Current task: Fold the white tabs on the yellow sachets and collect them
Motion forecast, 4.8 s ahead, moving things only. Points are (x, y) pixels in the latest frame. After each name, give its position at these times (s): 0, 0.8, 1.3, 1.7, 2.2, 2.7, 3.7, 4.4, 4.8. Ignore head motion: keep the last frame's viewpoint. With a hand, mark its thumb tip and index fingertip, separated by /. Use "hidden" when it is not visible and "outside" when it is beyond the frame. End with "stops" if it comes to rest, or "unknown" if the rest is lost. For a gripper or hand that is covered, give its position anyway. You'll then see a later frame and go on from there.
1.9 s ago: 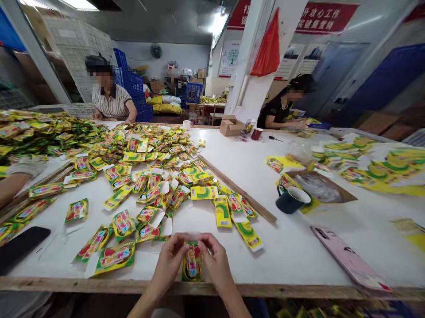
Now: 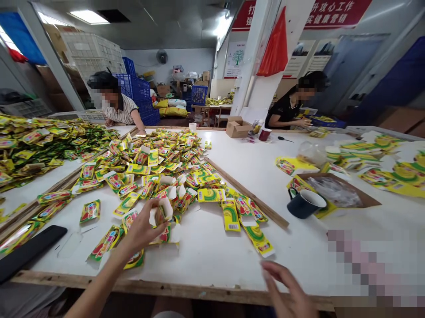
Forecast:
yellow-green sachet: (161, 212) (201, 265) (201, 266) (201, 263) (221, 268) hidden hidden hidden hidden
yellow-green sachet: (161, 235) (161, 235) (161, 235) (161, 235) (161, 235) (175, 235) (204, 264) (206, 265) (220, 269)
left hand: (166, 222)/(165, 203) (198, 249)/(202, 245) (200, 245)/(201, 243) (200, 240)/(201, 240) (185, 244)/(191, 237) (182, 242)/(174, 218) (199, 246)/(198, 234) (202, 244)/(203, 245) (191, 249)/(200, 241)
right hand: (262, 275)/(261, 265) (209, 250)/(205, 244) (207, 247)/(203, 245) (205, 239)/(204, 243) (231, 255)/(227, 254) unknown

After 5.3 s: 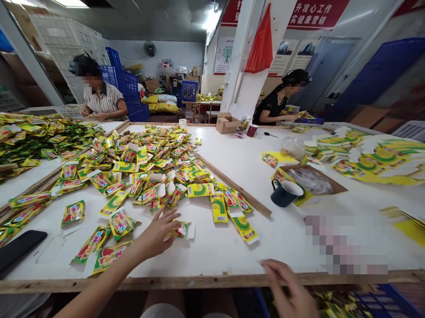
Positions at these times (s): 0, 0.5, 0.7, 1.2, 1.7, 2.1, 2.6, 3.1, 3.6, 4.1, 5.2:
yellow-green sachet: (181, 231) (191, 239) (195, 249) (194, 254) (193, 254) (193, 256) (193, 255) (192, 258) hidden hidden hidden
yellow-green sachet: (120, 223) (120, 223) (120, 223) (120, 223) (120, 223) (120, 223) (120, 223) (120, 223) (120, 223) (120, 223) (192, 231)
left hand: (170, 234)/(183, 229) (194, 248)/(186, 225) (196, 247)/(188, 229) (193, 251)/(190, 234) (191, 248)/(193, 233) (191, 243)/(195, 239) (192, 242)/(194, 239) (192, 247)/(194, 241) (154, 240)/(149, 224) (152, 229)/(144, 217) (189, 232)/(194, 219)
right hand: (268, 270)/(264, 266) (204, 249)/(205, 239) (203, 244)/(204, 234) (201, 245)/(197, 239) (201, 236)/(202, 225) (199, 240)/(194, 240) (198, 237)/(195, 239) (196, 246)/(194, 239) unknown

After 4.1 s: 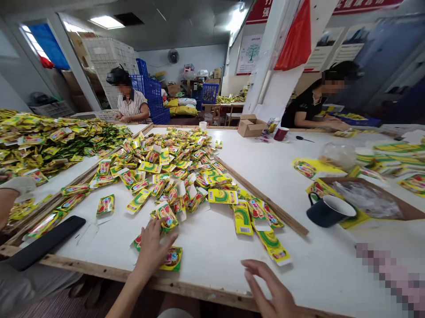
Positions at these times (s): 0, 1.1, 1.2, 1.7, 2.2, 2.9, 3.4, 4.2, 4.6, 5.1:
yellow-green sachet: (165, 216) (213, 240) (214, 241) (213, 241) (210, 240) (207, 244) (216, 261) (216, 264) stops
left hand: (172, 231)/(165, 217) (213, 241)/(217, 227) (214, 246)/(218, 230) (214, 247)/(214, 226) (213, 250)/(210, 225) (207, 249)/(208, 231) (216, 257)/(206, 235) (217, 262)/(217, 239) (217, 277)/(216, 239) (214, 254)/(216, 244)
right hand: (242, 271)/(237, 263) (223, 263)/(225, 244) (223, 264)/(225, 246) (226, 265)/(221, 256) (223, 261)/(217, 255) (215, 261)/(213, 255) (228, 259)/(229, 247) (225, 248)/(222, 241) (226, 247)/(223, 240) (224, 249)/(222, 247)

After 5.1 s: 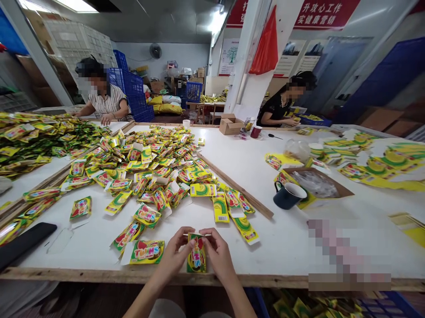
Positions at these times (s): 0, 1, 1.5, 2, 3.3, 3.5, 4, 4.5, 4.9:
yellow-green sachet: (196, 253) (195, 253) (206, 253) hidden hidden hidden hidden hidden hidden
yellow-green sachet: (147, 252) (147, 252) (147, 252) (164, 251) (188, 251) (188, 252) (239, 260) hidden hidden
yellow-green sachet: (147, 216) (147, 216) (147, 216) (147, 216) (147, 216) (147, 216) (147, 214) (168, 226) (189, 253)
left hand: (194, 242)/(196, 233) (194, 237)/(195, 235) (194, 249)/(193, 229) (153, 245)/(153, 245) (189, 232)/(190, 233) (188, 233)/(190, 234) (157, 221)/(155, 212) (164, 227)/(164, 224) (187, 243)/(184, 234)
right hand: (202, 236)/(201, 234) (200, 234)/(200, 237) (215, 247)/(215, 238) unknown

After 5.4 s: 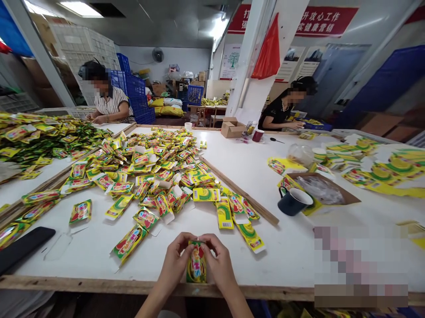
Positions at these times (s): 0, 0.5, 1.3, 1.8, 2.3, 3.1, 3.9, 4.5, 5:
yellow-green sachet: (129, 244) (129, 244) (129, 244) (129, 244) (140, 248) (194, 263) (194, 263) (194, 260) hidden
left hand: (196, 243)/(196, 238) (197, 239)/(197, 239) (197, 271)/(197, 241) (90, 202)/(100, 181) (136, 258)/(140, 237) (193, 253)/(194, 245) (194, 243)/(195, 241) (198, 262)/(197, 244) (165, 217)/(175, 204)
right hand: (203, 242)/(200, 237) (200, 237)/(200, 241) (198, 252)/(198, 241) unknown

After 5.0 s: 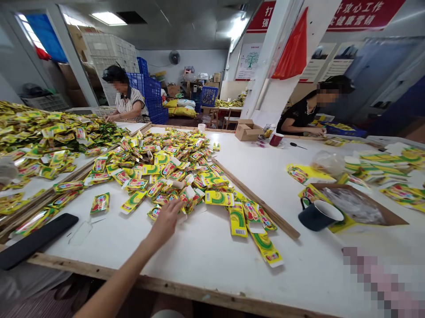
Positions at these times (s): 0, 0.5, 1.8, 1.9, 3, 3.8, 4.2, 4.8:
yellow-green sachet: (178, 208) (180, 214) (213, 268) (212, 267) hidden hidden hidden hidden
yellow-green sachet: (155, 214) (155, 214) (155, 214) (155, 214) (171, 228) (210, 268) stops
left hand: (177, 217)/(188, 204) (182, 221)/(184, 213) (214, 247)/(215, 247) (214, 245)/(214, 247) (168, 237)/(176, 223) (208, 258)/(210, 250) (208, 251)/(210, 248) (208, 247)/(209, 246)

